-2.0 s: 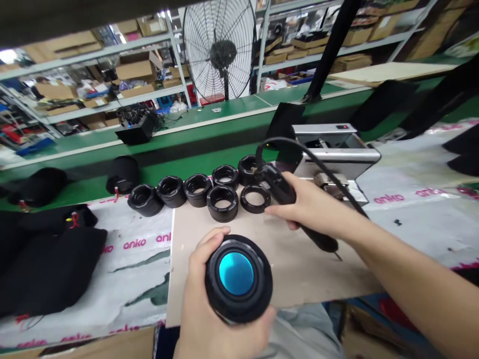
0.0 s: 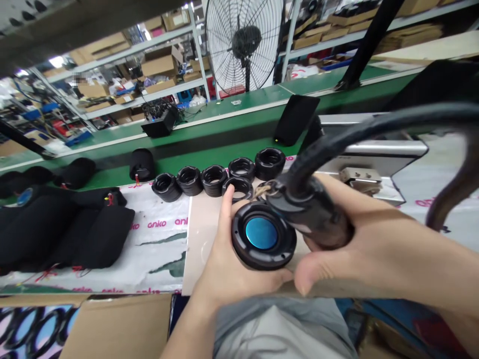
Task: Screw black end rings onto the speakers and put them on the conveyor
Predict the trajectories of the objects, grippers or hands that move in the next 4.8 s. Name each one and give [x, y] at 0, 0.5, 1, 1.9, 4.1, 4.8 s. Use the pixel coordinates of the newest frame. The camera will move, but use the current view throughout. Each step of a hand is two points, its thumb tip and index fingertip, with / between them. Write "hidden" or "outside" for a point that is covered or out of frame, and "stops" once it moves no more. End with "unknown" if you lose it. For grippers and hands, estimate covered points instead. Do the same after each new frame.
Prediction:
black electric screwdriver: [301, 217] [298, 217] [294, 236] hidden hidden hidden
black speaker with blue end: [263, 237] [261, 236] [256, 240] [266, 241] [320, 221] [325, 220]
black plastic end ring: [263, 235] [263, 233] [257, 237] [253, 242] [304, 222] [304, 221]
left hand: [308, 270]/[235, 178] [310, 276]/[236, 179] [300, 274]/[238, 187] [306, 280]/[251, 204] [363, 252]/[307, 190] [379, 256]/[304, 187]

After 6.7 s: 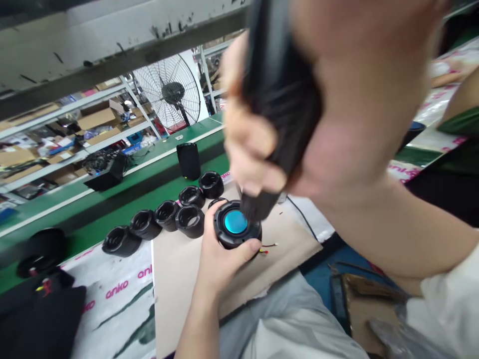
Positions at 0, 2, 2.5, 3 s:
black electric screwdriver: [277, 100] hidden hidden [330, 138]
black speaker with blue end: [237, 225] [239, 226] [240, 227] [231, 246]
black plastic end ring: [237, 223] [239, 224] [240, 225] [231, 244]
left hand: [265, 239]/[229, 207] [265, 239]/[231, 206] [263, 240]/[225, 207] [255, 262]/[213, 224]

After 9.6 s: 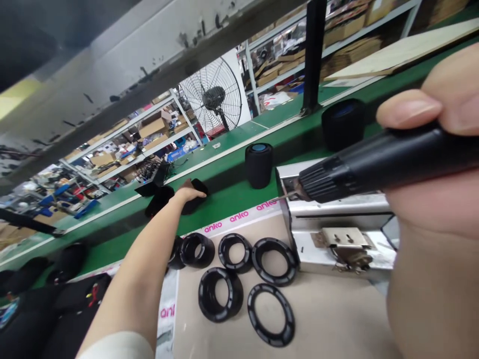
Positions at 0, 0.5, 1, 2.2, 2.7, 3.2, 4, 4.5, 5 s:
black electric screwdriver: hidden hidden outside hidden hidden outside [220, 290] outside outside
black speaker with blue end: [195, 193] [90, 328] outside hidden outside outside outside outside outside
black plastic end ring: [220, 292] [220, 292] [220, 292] [220, 292] [220, 292] [220, 292] [217, 297] outside outside
left hand: [200, 177]/[195, 174] [113, 329]/[55, 302] outside unknown

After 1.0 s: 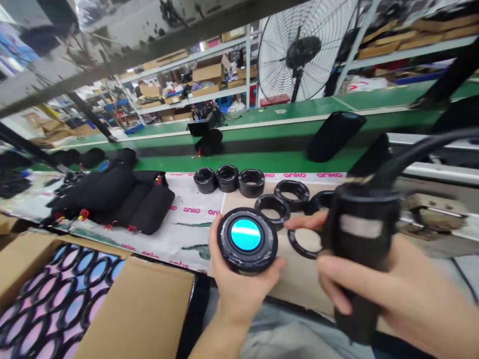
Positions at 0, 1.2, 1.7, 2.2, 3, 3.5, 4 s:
black electric screwdriver: [361, 259] hidden hidden [347, 296] [279, 205] [330, 238] [298, 251]
black speaker with blue end: [247, 240] hidden [279, 273] [271, 272] [271, 258] [277, 254] [270, 267]
black plastic end ring: [272, 208] [272, 208] [272, 208] [272, 208] [270, 211] [277, 252] [270, 265]

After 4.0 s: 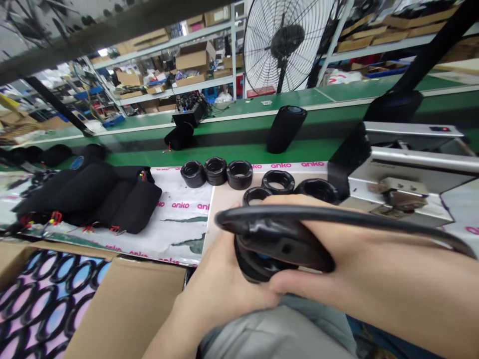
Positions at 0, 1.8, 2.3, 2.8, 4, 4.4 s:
black electric screwdriver: [284, 239] [298, 221] [458, 173] hidden hidden hidden
black speaker with blue end: [258, 257] [263, 247] [293, 260] [385, 239] [385, 243] [384, 243]
black plastic end ring: [258, 255] [264, 244] [285, 260] [369, 239] [372, 242] [371, 243]
left hand: [285, 285]/[265, 203] [303, 301]/[249, 209] [336, 289]/[278, 220] [448, 290]/[368, 203] [451, 287]/[361, 206] [446, 294]/[363, 205]
right hand: [267, 275]/[255, 220] [287, 264]/[272, 214] unknown

